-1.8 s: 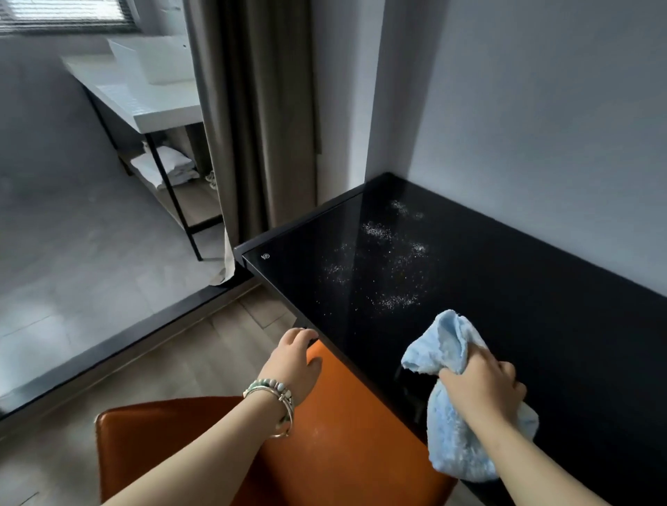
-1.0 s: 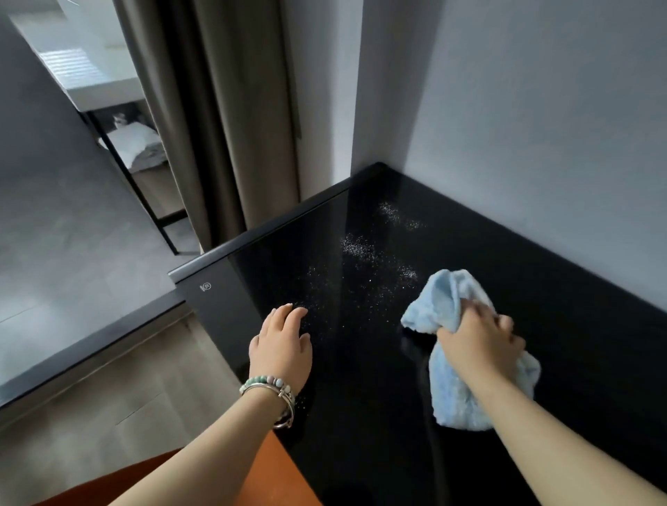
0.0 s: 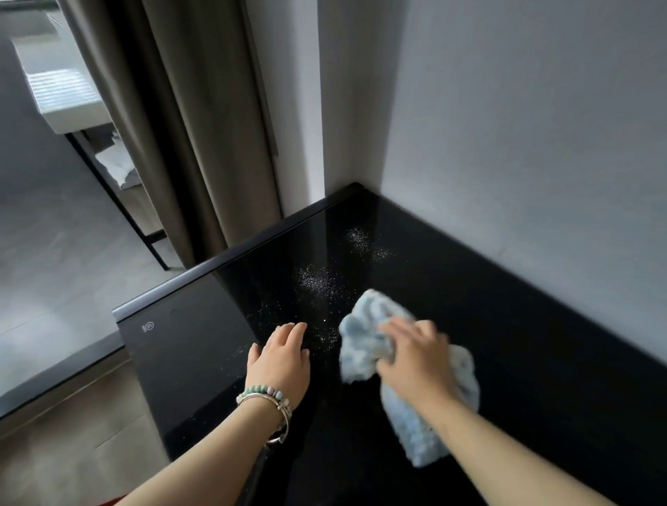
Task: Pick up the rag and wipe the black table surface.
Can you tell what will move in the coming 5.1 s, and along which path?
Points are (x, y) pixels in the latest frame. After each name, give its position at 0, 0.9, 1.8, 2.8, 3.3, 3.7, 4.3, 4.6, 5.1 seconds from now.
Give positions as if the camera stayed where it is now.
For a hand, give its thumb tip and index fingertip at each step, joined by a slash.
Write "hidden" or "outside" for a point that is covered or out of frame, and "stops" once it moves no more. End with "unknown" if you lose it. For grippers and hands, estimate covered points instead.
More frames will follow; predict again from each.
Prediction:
light blue rag: (404, 370) (375, 340) (429, 298) (440, 263) (394, 256) (359, 253) (333, 237) (354, 216) (329, 280)
left hand: (303, 341)/(303, 313) (273, 338)/(275, 305) (272, 332)/(263, 313) (280, 291)/(265, 275) (273, 293)/(265, 275) (268, 295)/(266, 276) (255, 292)/(262, 272) (255, 288)/(262, 270) (247, 289)/(246, 267)
right hand: (380, 351)/(374, 327) (348, 322)/(344, 310) (406, 284)/(423, 267) (424, 247)/(444, 235) (380, 244)/(390, 225) (344, 249)/(343, 234) (319, 232)/(318, 219) (340, 211)/(349, 198) (316, 275)/(310, 264)

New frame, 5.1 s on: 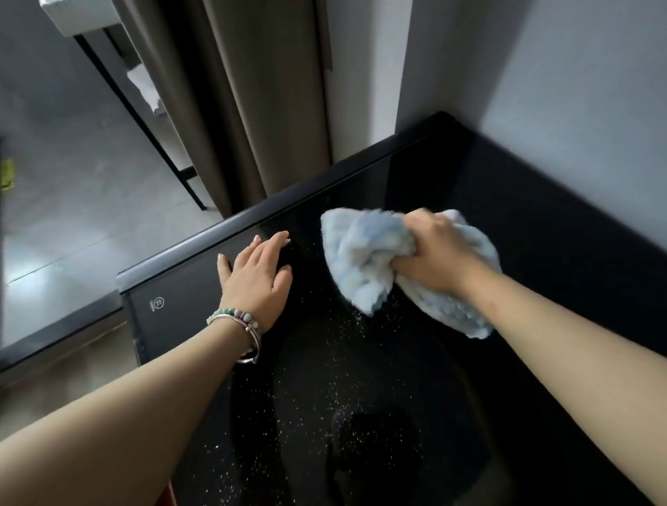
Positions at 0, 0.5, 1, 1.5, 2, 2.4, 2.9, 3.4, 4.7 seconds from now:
light blue rag: (404, 263) (388, 336) (393, 342) (417, 401) (497, 431) outside (655, 388) (497, 417) (379, 358)
left hand: (286, 264)/(285, 231) (297, 306)/(300, 272) (290, 328)/(295, 290) (315, 368)/(314, 330) (349, 400)/(341, 353) (386, 388)/(370, 348) (371, 393)/(366, 347) (300, 405)/(280, 352) (230, 323)/(213, 286)
right hand: (385, 254)/(376, 235) (361, 317)/(356, 288) (368, 318)/(360, 293) (395, 375)/(386, 342) (466, 400)/(462, 360) outside (626, 362)/(647, 334) (458, 396)/(460, 341) (346, 356)/(342, 319)

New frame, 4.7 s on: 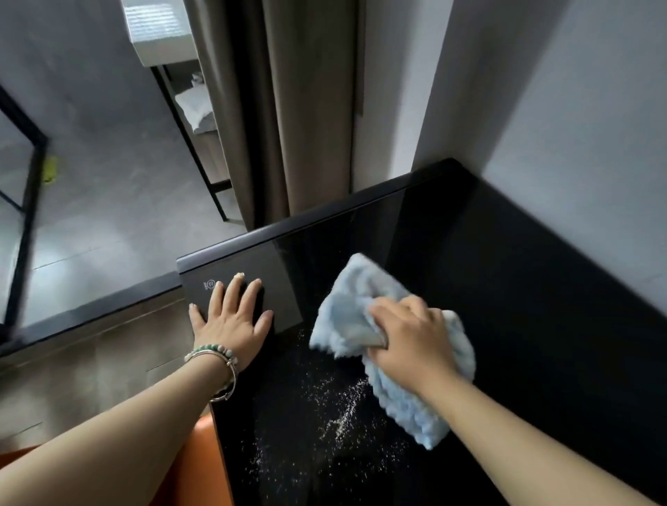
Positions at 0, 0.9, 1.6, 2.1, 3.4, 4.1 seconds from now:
light blue rag: (388, 342) (349, 270) (340, 229) (339, 242) (276, 345) (333, 285)
left hand: (267, 306)/(255, 276) (242, 306)/(230, 271) (247, 307)/(236, 275) (240, 309)/(228, 283) (174, 335)/(184, 318) (245, 330)/(235, 299)
right hand: (361, 338)/(360, 309) (324, 265)/(323, 245) (317, 218)/(329, 212) (319, 227)/(323, 208) (252, 358)/(230, 353) (310, 272)/(303, 256)

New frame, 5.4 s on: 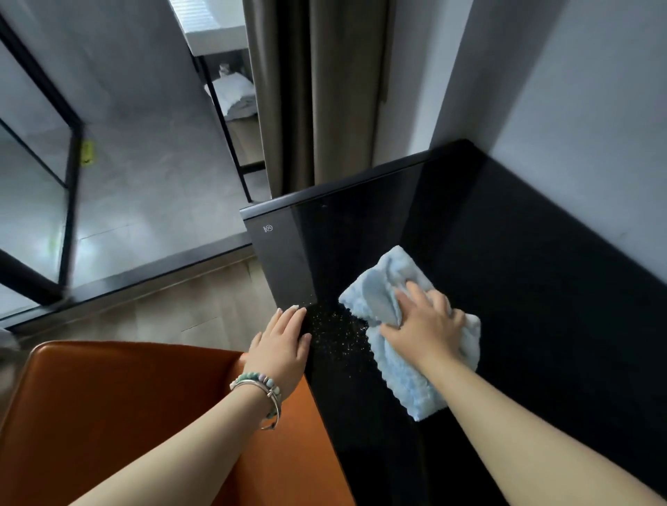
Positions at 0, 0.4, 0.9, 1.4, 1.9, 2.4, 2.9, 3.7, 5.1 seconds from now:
light blue rag: (409, 329) (420, 347) (309, 446) (382, 448) (457, 400) (369, 439) (397, 326) (307, 290) (389, 239)
left hand: (306, 328)/(303, 302) (288, 345)/(289, 315) (261, 342)/(268, 316) (301, 357)/(308, 326) (321, 346)/(316, 316) (314, 347)/(306, 323) (256, 311)/(248, 284) (198, 329)/(201, 297) (238, 289)/(237, 260)
right hand: (382, 320)/(387, 295) (400, 329)/(403, 308) (286, 420)/(294, 412) (338, 425)/(362, 386) (440, 373)/(451, 335) (334, 443)/(341, 394) (373, 314)/(394, 286) (286, 286)/(291, 250) (369, 242)/(387, 218)

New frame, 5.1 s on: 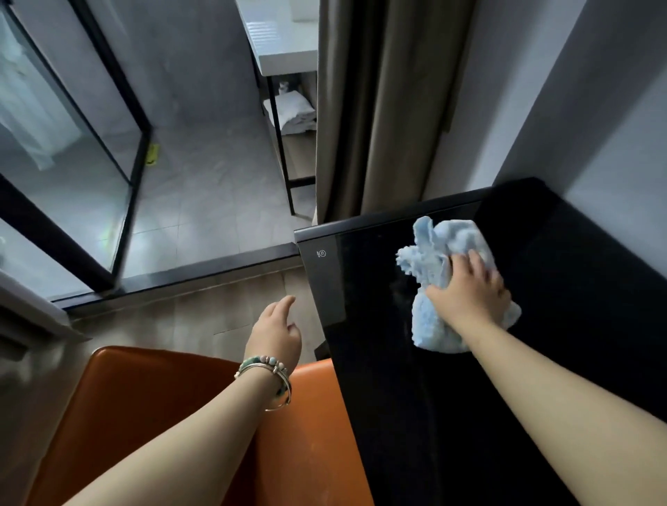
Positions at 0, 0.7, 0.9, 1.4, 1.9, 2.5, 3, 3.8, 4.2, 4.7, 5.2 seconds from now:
light blue rag: (450, 284) (335, 299) (352, 350) outside outside outside outside outside outside outside (532, 393)
left hand: (289, 318)/(290, 287) (263, 322)/(268, 295) (276, 354)/(282, 325) outside outside outside outside outside/(363, 498) (339, 502)/(325, 460) outside/(354, 469) (355, 376)/(350, 351)
right hand: (429, 285)/(450, 260) (326, 309)/(309, 285) (335, 366)/(319, 336) outside outside outside outside outside outside outside (497, 392)/(530, 362)

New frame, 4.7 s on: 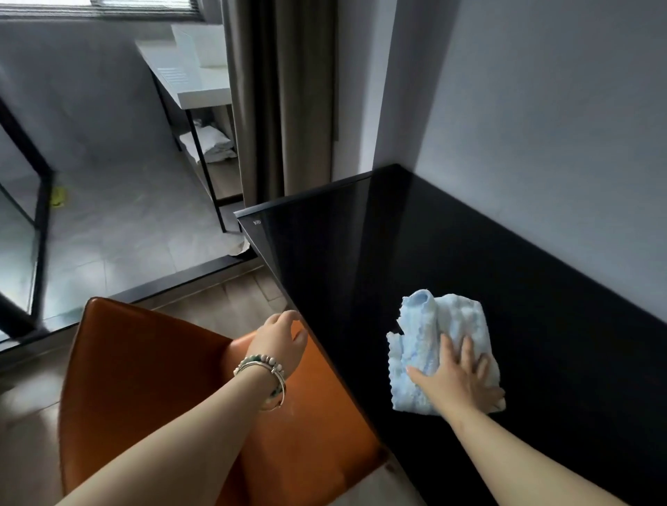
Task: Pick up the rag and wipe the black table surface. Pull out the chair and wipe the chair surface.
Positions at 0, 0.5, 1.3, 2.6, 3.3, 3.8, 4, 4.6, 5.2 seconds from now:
light blue rag: (443, 351) (399, 267) (254, 338) outside outside outside outside outside outside
left hand: (303, 322)/(298, 307) (293, 277)/(288, 267) (210, 312)/(204, 304) outside outside outside outside outside outside/(412, 496)
right hand: (409, 358)/(446, 329) (381, 271)/(396, 253) (249, 351)/(240, 331) outside outside outside outside outside outside

